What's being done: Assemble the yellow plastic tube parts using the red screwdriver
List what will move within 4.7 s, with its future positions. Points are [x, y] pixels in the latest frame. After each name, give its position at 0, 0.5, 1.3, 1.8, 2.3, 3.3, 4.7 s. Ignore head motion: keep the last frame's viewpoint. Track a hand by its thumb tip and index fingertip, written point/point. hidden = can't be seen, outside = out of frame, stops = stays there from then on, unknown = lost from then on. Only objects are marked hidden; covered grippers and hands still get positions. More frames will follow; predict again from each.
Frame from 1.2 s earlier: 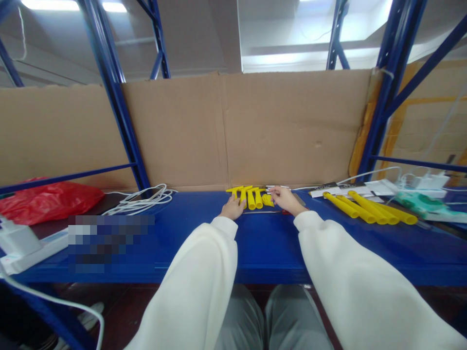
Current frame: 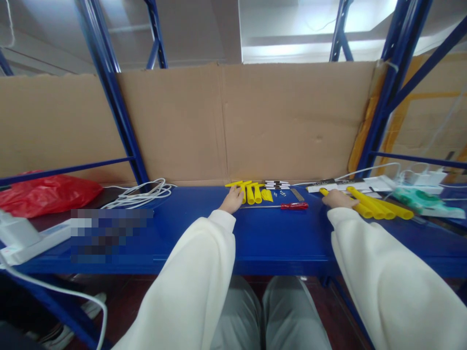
yellow long-handled scraper: [337, 199] [320, 185] [273, 181] [267, 186] [258, 188] [251, 191] [233, 188]
black and white cardboard sleeve: [322, 188] [310, 169] [265, 174] [261, 183] [262, 189] [257, 189] [260, 196]
left hand: [244, 189]/[245, 186] [248, 189]/[247, 182] [254, 180]/[253, 177] [265, 187]/[265, 181] [261, 183]/[260, 189] [243, 172]/[251, 175] [238, 181]/[231, 180]
right hand: [325, 199]/[328, 196] [316, 186]/[318, 179] [277, 188]/[275, 177] [271, 192]/[268, 179] [263, 196]/[267, 175] [264, 192]/[264, 194] [265, 190]/[268, 196]

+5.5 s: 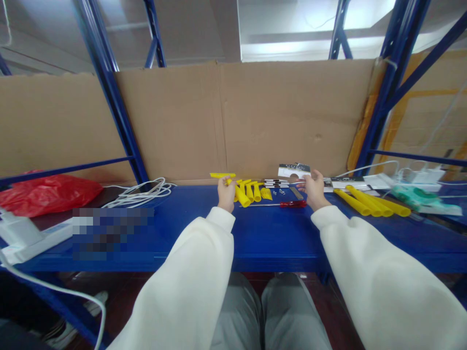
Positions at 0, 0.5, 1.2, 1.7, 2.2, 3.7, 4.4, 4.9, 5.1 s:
yellow long-handled scraper: [236, 190] [236, 190] [238, 191] [240, 194] [242, 194] [237, 205] [237, 210] stops
black and white cardboard sleeve: [294, 171] [290, 175] [276, 176] [273, 167] [274, 177] stops
left hand: [235, 182]/[230, 177] [235, 182]/[230, 177] [237, 182]/[231, 177] [239, 184]/[234, 178] [240, 185]/[235, 179] [243, 186]/[240, 182] [244, 192]/[248, 189] stops
right hand: [300, 174]/[307, 169] [302, 173]/[301, 173] [284, 179]/[284, 175] [280, 170]/[281, 167] [280, 184]/[279, 179] [296, 181]/[292, 179] [280, 209]/[283, 205] stops

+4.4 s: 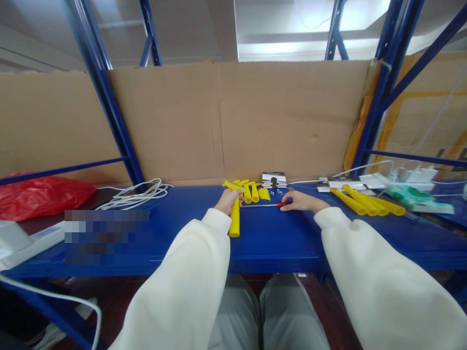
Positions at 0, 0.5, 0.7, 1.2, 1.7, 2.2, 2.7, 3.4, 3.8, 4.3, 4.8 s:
red screwdriver: [282, 204] [283, 204] [283, 202] [290, 193] [291, 191] [291, 190] [291, 189] [290, 184] [290, 185] stops
left hand: [241, 193]/[245, 190] [242, 193]/[244, 191] [241, 194]/[244, 190] [241, 194]/[243, 190] [243, 195]/[246, 192] [245, 195]/[248, 192] [244, 197]/[246, 196] [241, 197]/[243, 200] [241, 197]/[245, 200] [240, 197]/[245, 198] [240, 195]/[244, 195]
right hand: [278, 209]/[281, 206] [278, 207]/[279, 205] [278, 206]/[279, 203] [285, 196]/[285, 195] [286, 193]/[286, 192] [286, 193]/[286, 191] [288, 192]/[287, 190] [289, 185]/[283, 183] [290, 184]/[285, 184] [289, 185]/[284, 185] [288, 189]/[288, 187]

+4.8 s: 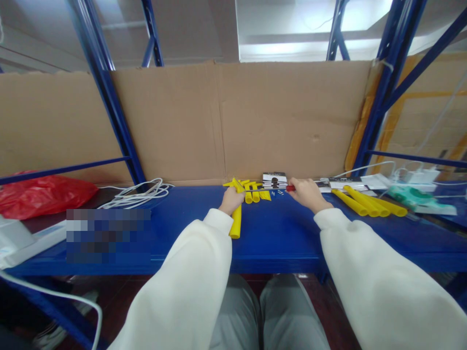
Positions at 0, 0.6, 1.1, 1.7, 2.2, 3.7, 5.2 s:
right hand: [289, 189]/[289, 187] [281, 193]/[285, 192] [280, 194]/[283, 192] stops

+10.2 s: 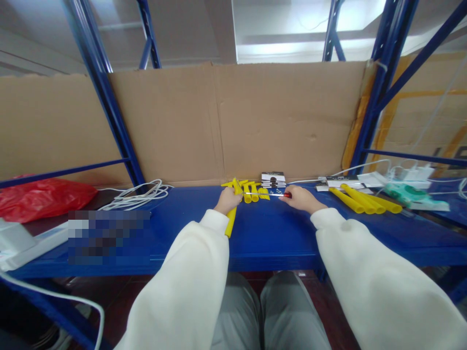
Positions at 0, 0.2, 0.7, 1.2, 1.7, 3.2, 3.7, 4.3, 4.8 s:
red screwdriver: [287, 195] [287, 195] [288, 196] [289, 195] [290, 193] [282, 204] [292, 199] stops
right hand: [279, 195]/[284, 197] [280, 196]/[285, 197] [282, 199]/[286, 198] [287, 197]/[286, 198] [290, 194]/[288, 194] [278, 203]/[276, 201] [246, 190]/[248, 191] [251, 192]/[251, 194] [252, 192]/[251, 195]

